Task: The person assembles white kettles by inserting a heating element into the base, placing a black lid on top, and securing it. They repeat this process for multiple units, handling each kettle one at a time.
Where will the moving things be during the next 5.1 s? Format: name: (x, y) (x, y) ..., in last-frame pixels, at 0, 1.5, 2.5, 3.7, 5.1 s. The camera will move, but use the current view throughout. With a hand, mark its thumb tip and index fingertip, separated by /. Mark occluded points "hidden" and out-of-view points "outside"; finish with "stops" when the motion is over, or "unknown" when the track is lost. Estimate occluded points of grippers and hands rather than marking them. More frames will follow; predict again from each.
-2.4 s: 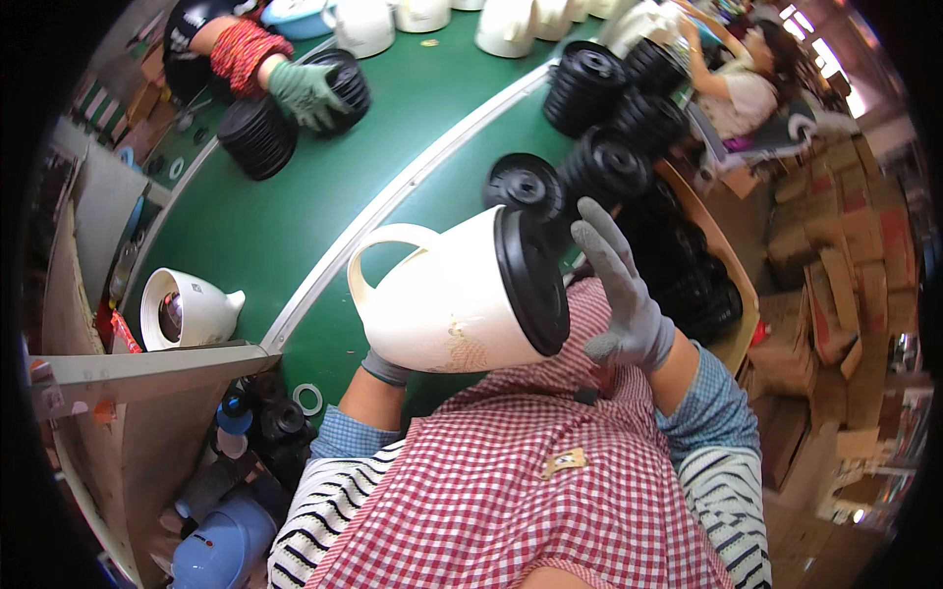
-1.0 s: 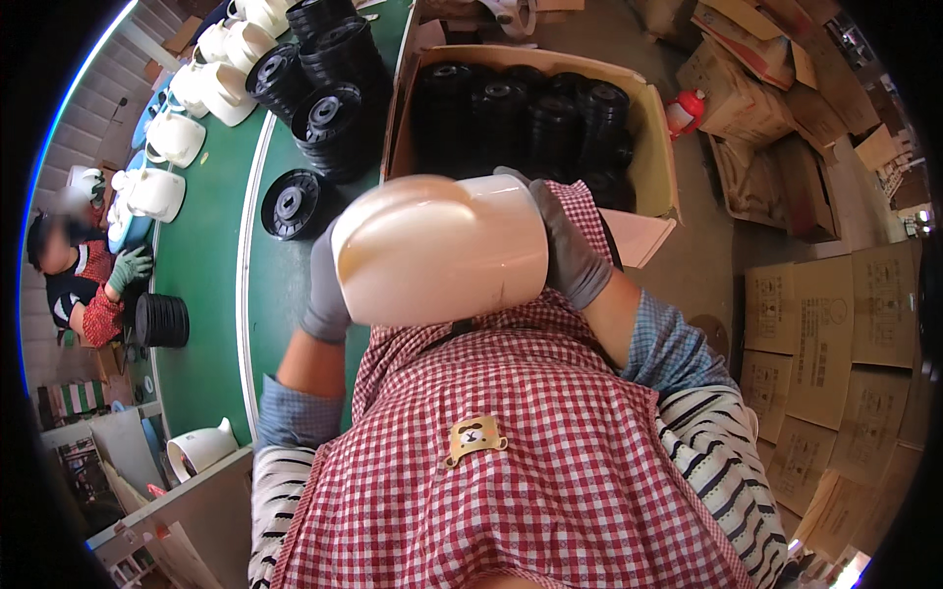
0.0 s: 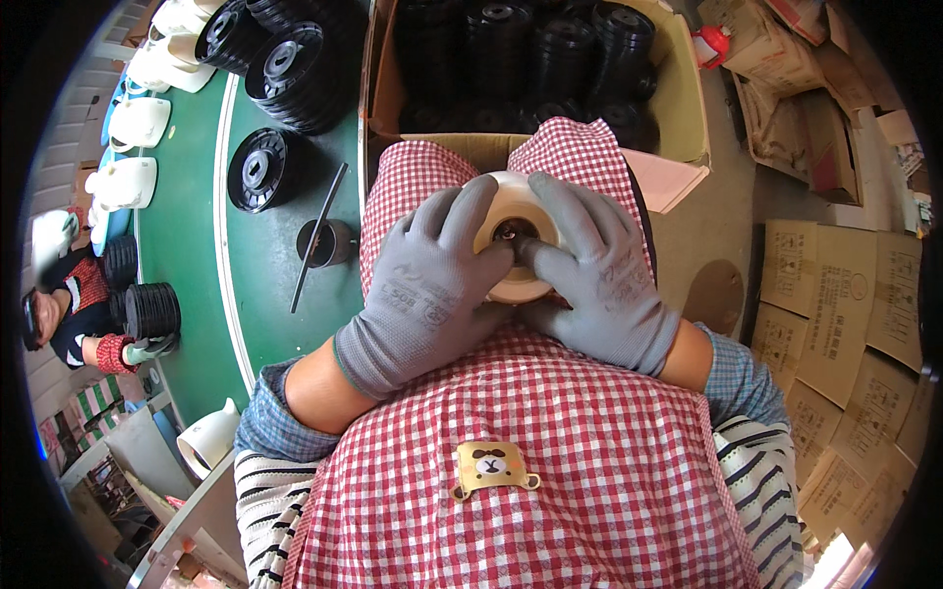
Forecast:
white kettle with gold feather print: (513, 239) (497, 255) (495, 233) (550, 174) (504, 254)
black round kettle base cap: hidden hidden hidden (633, 116) (508, 213)
left hand: (497, 302)/(502, 255) (474, 246)/(489, 178) (477, 301)/(486, 246) (470, 216)/(448, 171) (569, 169)/(570, 173)
right hand: (538, 299)/(533, 251) (521, 297)/(530, 194) (537, 285)/(536, 176) (683, 114)/(628, 75) (532, 260)/(483, 195)

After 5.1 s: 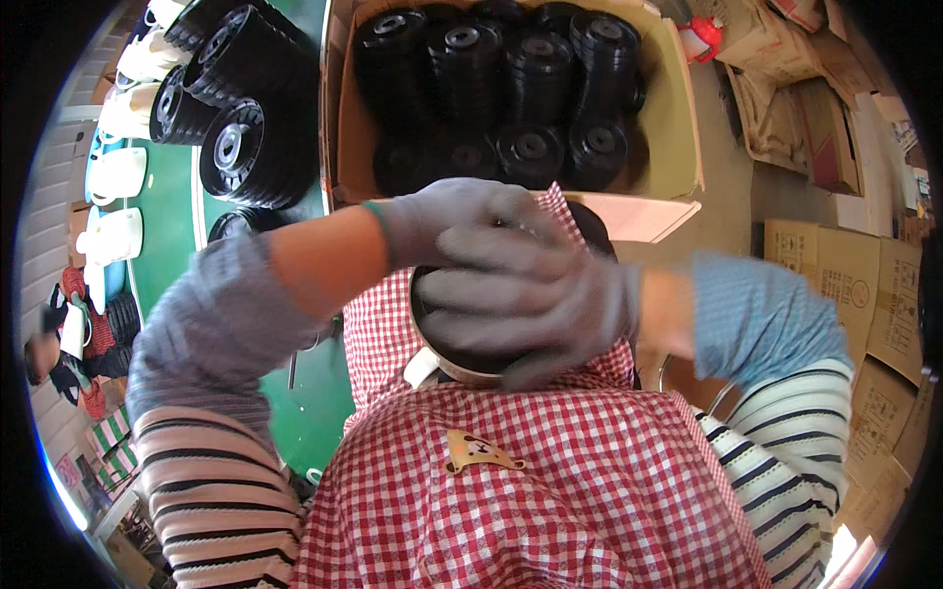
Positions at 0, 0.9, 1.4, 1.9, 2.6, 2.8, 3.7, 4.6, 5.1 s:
white kettle with gold feather print: (469, 361) (446, 367) (491, 338) (440, 404) (481, 383) (470, 396) (479, 355) (490, 347) (490, 361)
black round kettle base cap: (471, 317) (471, 325) (502, 270) hidden hidden hidden hidden hidden hidden
left hand: (537, 252)/(542, 246) (559, 248)/(542, 238) (414, 335)/(399, 349) (333, 331)/(377, 277) (448, 428)/(438, 396) (448, 425)/(443, 393) (446, 364)/(411, 283) (479, 283)/(475, 244) (485, 299)/(510, 251)
right hand: (494, 372)/(439, 318) (469, 393)/(413, 351) (512, 259)/(502, 214) (579, 431)/(587, 428) (586, 388)/(585, 238) (526, 405)/(496, 354) (460, 260)/(439, 237) (490, 289)/(507, 245) (494, 322)/(516, 262)

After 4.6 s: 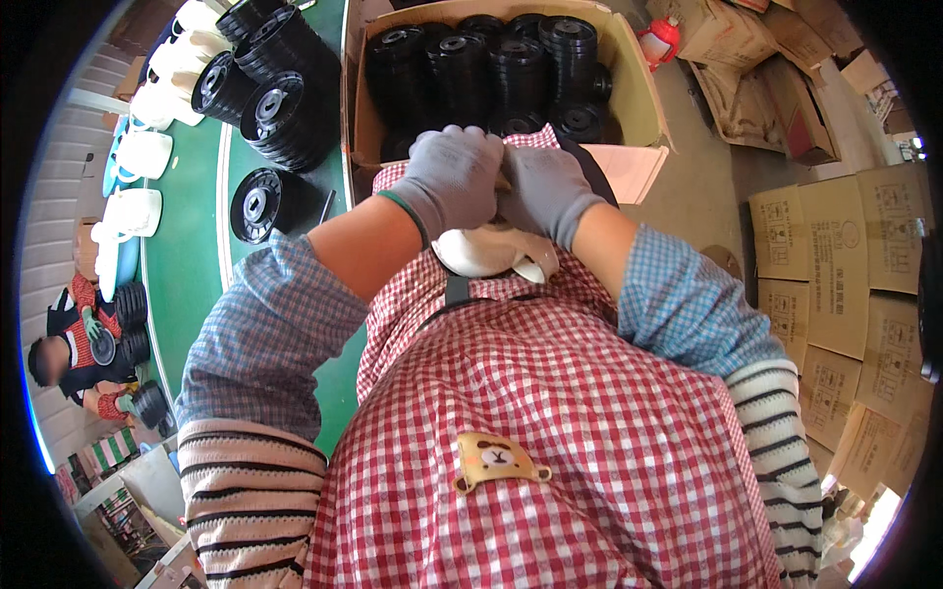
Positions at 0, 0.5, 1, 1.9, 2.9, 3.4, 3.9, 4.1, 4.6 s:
white kettle with gold feather print: (494, 239) (492, 236) (497, 212) (429, 206) (176, 161) (166, 158) stops
white kettle with gold feather print: (171, 449) (171, 449) (171, 449) (171, 449) (171, 449) (166, 446) (149, 411) (150, 381) (232, 302)
left hand: (480, 195)/(475, 162) (486, 196)/(504, 158) (446, 171)/(448, 133) (460, 271)/(484, 258) (180, 145)/(169, 163) (221, 409)/(194, 430) (220, 413)/(200, 416) (276, 369)/(248, 367) (320, 300)/(328, 246)
right hand: (490, 201)/(502, 168) (496, 212)/(510, 174) (515, 181)/(497, 149) (469, 172)/(450, 136) (452, 170)/(445, 168) (322, 144)/(327, 150) (250, 257)/(245, 231) (216, 255)/(238, 224) (270, 219)/(267, 202)

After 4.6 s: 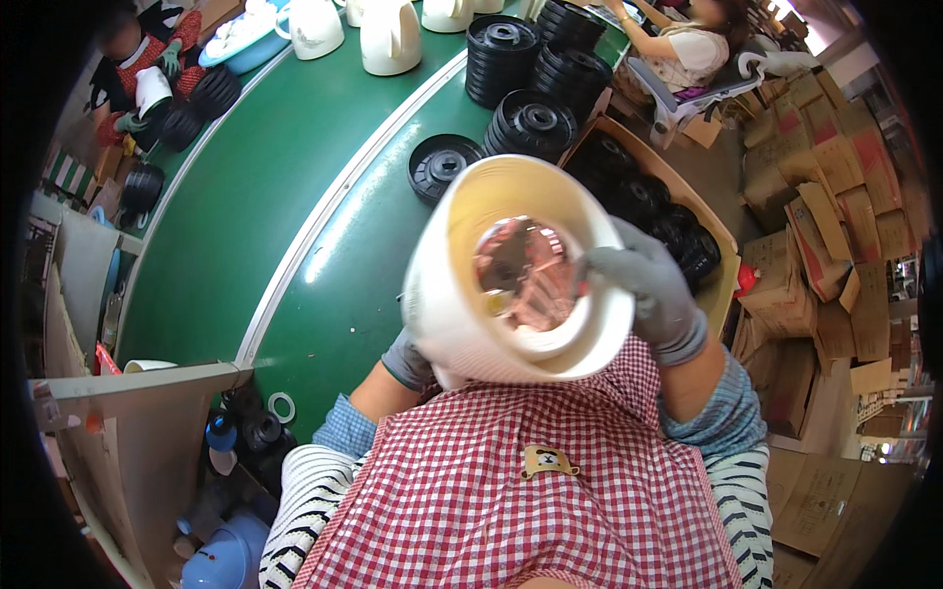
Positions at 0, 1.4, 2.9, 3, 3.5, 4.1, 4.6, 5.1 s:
white kettle with gold feather print: (513, 274) (423, 273) (557, 337) (556, 338) (578, 334) (595, 312) (578, 307) (620, 344)
black round kettle base cap: hidden (581, 383) (654, 357) (656, 359) (671, 354) (669, 331) (706, 362) (685, 390)
left hand: (481, 310)/(499, 268) (428, 256)/(441, 229) (557, 343)/(571, 299) (556, 344)/(571, 300) (557, 323)/(568, 268) (534, 331)/(560, 252) (544, 262)/(562, 253) (571, 289)/(577, 272)
right hand: (605, 263)/(566, 225) (616, 414)/(584, 390) (627, 421)/(664, 320) (625, 423)/(664, 324) (644, 410)/(676, 308) (687, 351)/(676, 268) (652, 438)/(743, 323) (638, 439)/(709, 336)

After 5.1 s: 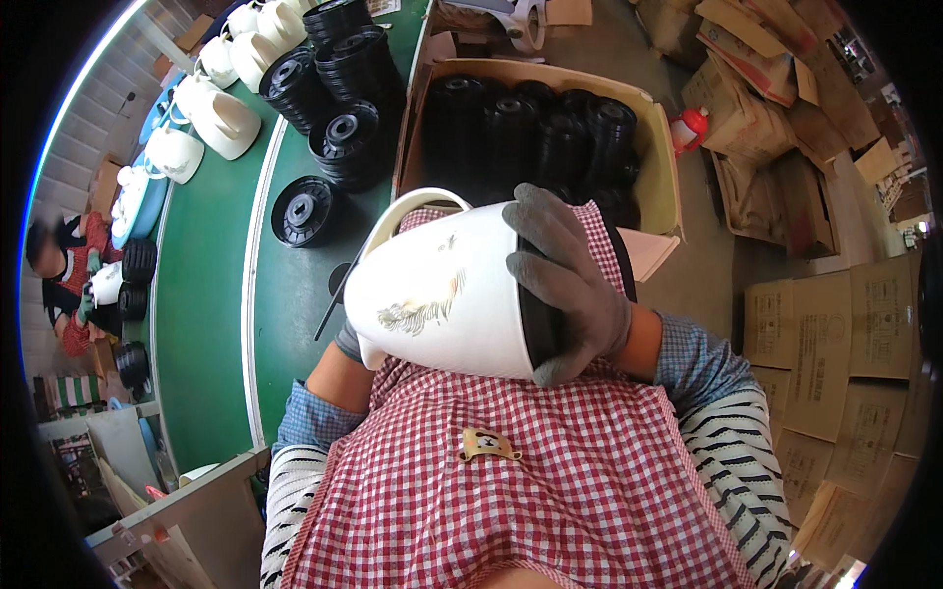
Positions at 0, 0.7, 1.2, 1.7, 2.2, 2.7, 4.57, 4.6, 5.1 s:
white kettle with gold feather print: (439, 292) (504, 295) (509, 293) (509, 284) (506, 270) (514, 287) (520, 297) (520, 296) (524, 278)
left hand: (406, 257)/(422, 232) (503, 279)/(506, 240) (496, 342)/(511, 295) (496, 346)/(510, 262) (449, 257)/(451, 238) (527, 241)/(526, 217) (515, 274)/(512, 243) (516, 272)/(513, 242) (516, 265)/(521, 230)
right hand: (530, 378)/(520, 228) (538, 292)/(507, 242) (527, 332)/(536, 307) (536, 319)/(519, 233) (544, 286)/(547, 230) (539, 238)/(527, 203) (522, 275)/(536, 244) (522, 273)/(536, 243) (530, 274)/(541, 236)

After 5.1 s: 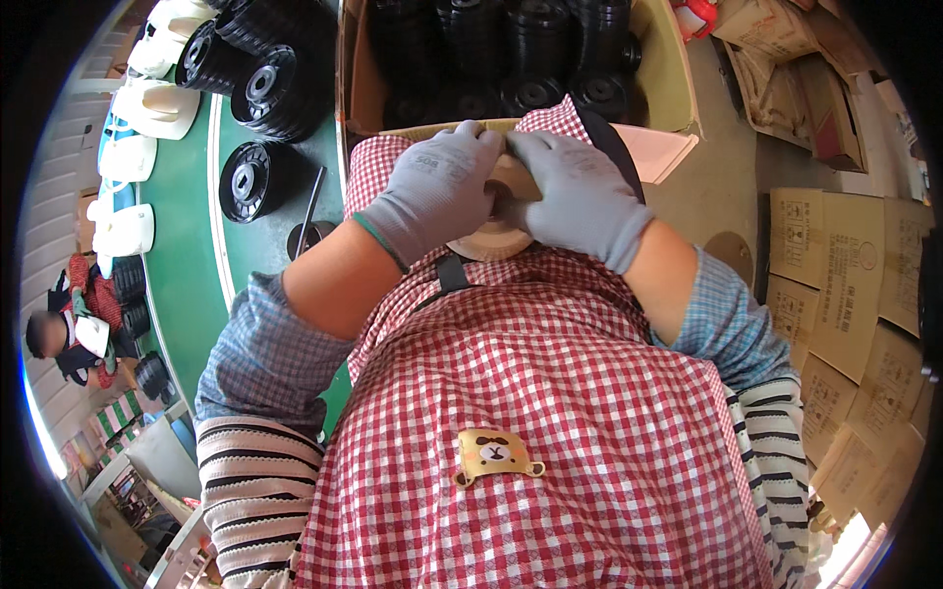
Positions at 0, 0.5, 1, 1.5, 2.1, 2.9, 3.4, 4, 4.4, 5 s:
white kettle with gold feather print: (498, 206) (491, 210) (493, 205) (480, 220) (475, 221) (494, 218) (498, 201) (499, 199) (478, 204) (482, 230)
black round kettle base cap: hidden hidden hidden hidden hidden hidden hidden hidden (456, 135) (456, 185)
left hand: (486, 192)/(488, 147) (494, 182)/(487, 149) (439, 248)/(445, 221) (424, 277)/(436, 231) (450, 288)/(438, 269) (494, 174)/(485, 141) (478, 159)/(467, 123) (425, 217)/(454, 215) (411, 214)/(417, 184) (481, 149)/(500, 136)
right hand: (504, 202)/(514, 151) (498, 186)/(518, 149) (541, 168)/(529, 160) (532, 185)/(523, 168) (503, 207)/(485, 148) (492, 192)/(509, 137) (509, 172)/(509, 129) (564, 188)/(552, 160) (487, 184)/(477, 81) (464, 241)/(389, 176)

